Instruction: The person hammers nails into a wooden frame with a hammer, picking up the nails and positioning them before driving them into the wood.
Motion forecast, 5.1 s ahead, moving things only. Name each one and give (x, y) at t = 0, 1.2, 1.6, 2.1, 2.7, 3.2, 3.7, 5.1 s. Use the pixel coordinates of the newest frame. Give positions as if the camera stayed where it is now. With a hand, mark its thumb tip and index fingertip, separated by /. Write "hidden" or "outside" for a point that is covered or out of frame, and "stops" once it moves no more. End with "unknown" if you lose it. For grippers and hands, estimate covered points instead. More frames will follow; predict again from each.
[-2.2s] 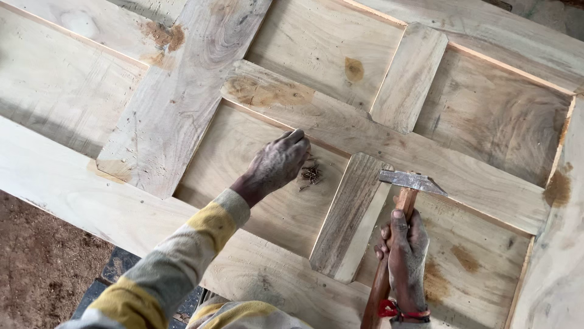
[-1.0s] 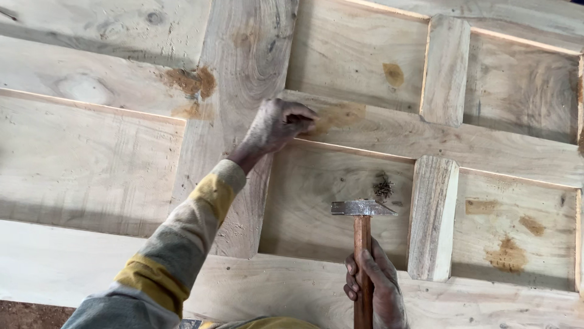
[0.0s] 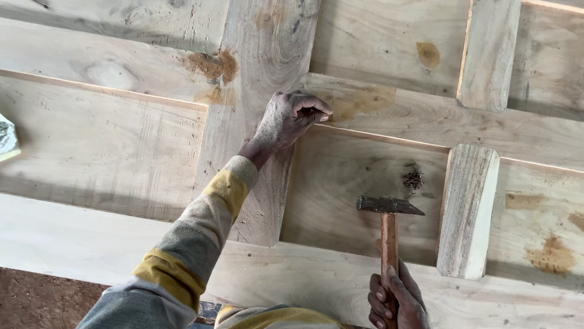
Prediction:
hammer with wooden handle: (390, 242) (348, 150) (351, 146) (358, 143) (353, 138) (370, 123) (351, 136) (338, 144)
left hand: (327, 116)/(329, 109) (322, 122)/(324, 92) (324, 124)/(324, 91) (323, 121)/(326, 96) (324, 122)/(323, 96) (318, 129)/(320, 100) (321, 128)/(309, 86) (310, 129)/(308, 92)
right hand: (390, 262)/(381, 247) (339, 175)/(362, 136) (349, 173)/(364, 138) (348, 166)/(372, 126) (350, 166)/(368, 124) (359, 154)/(388, 105) (349, 158)/(362, 116) (336, 163)/(349, 121)

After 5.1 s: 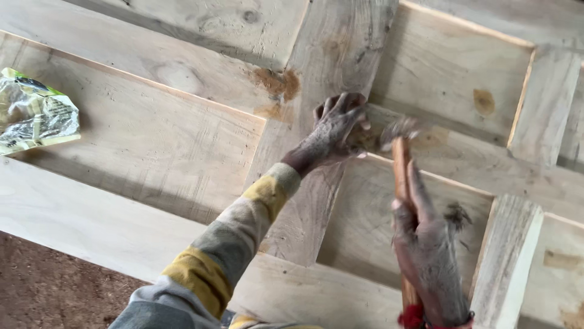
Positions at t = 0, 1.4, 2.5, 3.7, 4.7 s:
hammer with wooden handle: (402, 181) (412, 182) (394, 189) (517, 251) (528, 260)
left hand: (363, 158)/(367, 122) (364, 154)/(367, 125) (368, 148)/(371, 115) (431, 259)/(428, 248) (389, 244)/(385, 231)
right hand: (399, 199)/(418, 161) (404, 207)/(428, 170) (383, 212)/(407, 178) (504, 279)/(535, 260) (517, 286)/(537, 262)

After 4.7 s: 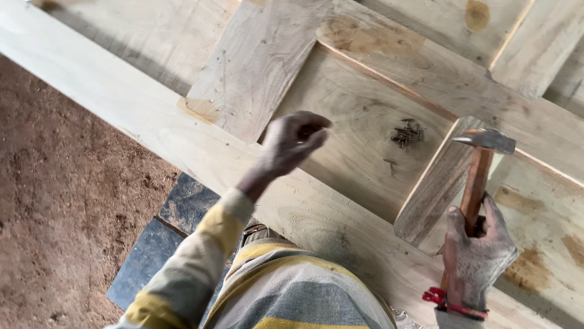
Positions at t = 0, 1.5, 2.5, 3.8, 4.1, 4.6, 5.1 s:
hammer with wooden handle: (475, 185) (307, 232) (326, 229) (279, 196) (284, 196) (280, 191) (287, 191)
small metal nail: (328, 130) (263, 155) (268, 162) (268, 160) (267, 161) (270, 163) (264, 159)
left hand: (327, 133)/(329, 124) (259, 153)/(264, 151) (258, 164)/(264, 160) (266, 164)/(277, 125) (268, 165)/(277, 125) (265, 163)/(279, 126) (262, 164)/(271, 141)
right hand: (456, 209)/(486, 189) (287, 246)/(293, 240) (308, 248)/(318, 243) (265, 222)/(296, 193) (272, 228)/(300, 198) (268, 221)/(295, 185) (274, 217)/(302, 191)

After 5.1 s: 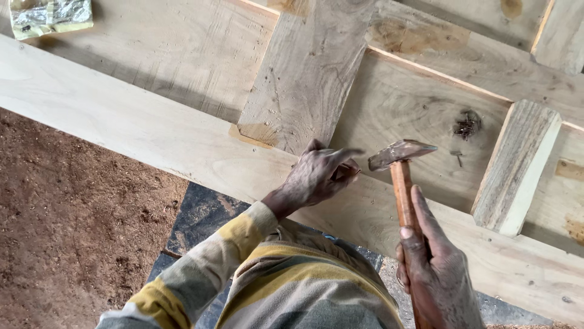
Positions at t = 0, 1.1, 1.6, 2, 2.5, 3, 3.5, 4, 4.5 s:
hammer with wooden handle: (404, 199) (409, 198) (411, 197) (397, 208) (413, 203) (386, 204) (382, 198) (403, 202) (409, 218)
left hand: (358, 176)/(365, 152) (354, 176)/(353, 172) (352, 179)/(352, 173) (351, 178)/(353, 173) (349, 177)/(351, 172) (339, 168)/(338, 160) stops
right hand: (404, 228)/(416, 195) (415, 232)/(424, 198) (413, 238)/(425, 199) (399, 244)/(405, 204) (409, 243)/(423, 201) (402, 232)/(417, 195) (378, 230)/(389, 195) (403, 245)/(417, 207) (380, 240)/(392, 202)

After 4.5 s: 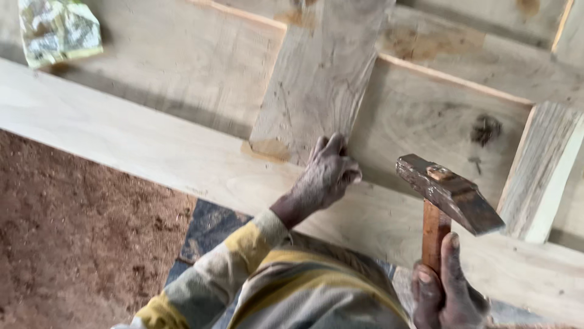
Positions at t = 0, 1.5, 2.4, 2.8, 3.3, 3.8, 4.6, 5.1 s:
hammer with wooden handle: (436, 228) (410, 153) (427, 171) (427, 164) (426, 155) (547, 225) (530, 217) (525, 219)
small metal nail: hidden hidden hidden hidden hidden hidden (452, 183) (458, 208)
left hand: (358, 178)/(356, 174) (272, 228)/(322, 216) (313, 220)/(322, 217) (315, 217)/(324, 214) (334, 279)/(330, 274) (469, 165)/(462, 160) (448, 188)/(463, 173) (455, 209)/(458, 201)
right hand: (407, 257)/(418, 216) (437, 198)/(453, 170) (405, 301)/(396, 300) (459, 212)/(461, 204) (444, 191)/(449, 185) (573, 234)/(540, 230) (557, 223)/(527, 223) (553, 224)/(524, 223)

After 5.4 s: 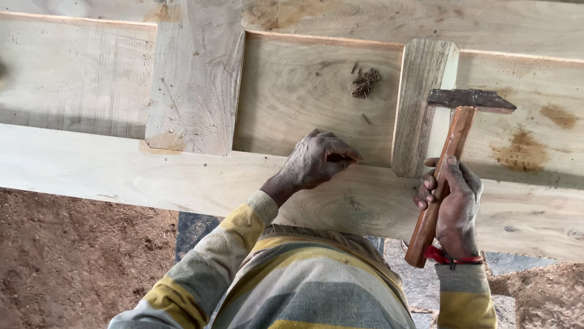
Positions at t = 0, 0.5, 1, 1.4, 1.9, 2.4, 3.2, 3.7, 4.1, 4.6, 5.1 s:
hammer with wooden handle: (449, 160) (418, 188) (403, 190) (392, 195) (388, 195) (399, 185) (387, 188) (383, 196) (409, 208) (393, 205) (391, 192)
small metal nail: (367, 119) (367, 119) (367, 119) (367, 119) (367, 119) (367, 119) (367, 119) (367, 119) (367, 119) (367, 119) (345, 97)
left hand: (355, 165)/(358, 159) (352, 164)/(363, 130) (353, 167)/(363, 134) (352, 169)/(361, 136) (343, 160)/(347, 138) (342, 158)/(342, 140) (344, 163)/(338, 147) (345, 160)/(340, 143) (338, 153)/(338, 144) (355, 124)/(358, 122) (337, 101)/(348, 103)
right hand: (454, 159)/(430, 165) (421, 228)/(435, 187) (405, 228)/(417, 188) (396, 230)/(411, 195) (389, 228)/(399, 189) (398, 225)/(409, 189) (387, 233)/(395, 195) (381, 234)/(399, 202) (396, 244)/(417, 215) (383, 233)/(398, 201) (378, 219)/(400, 188)

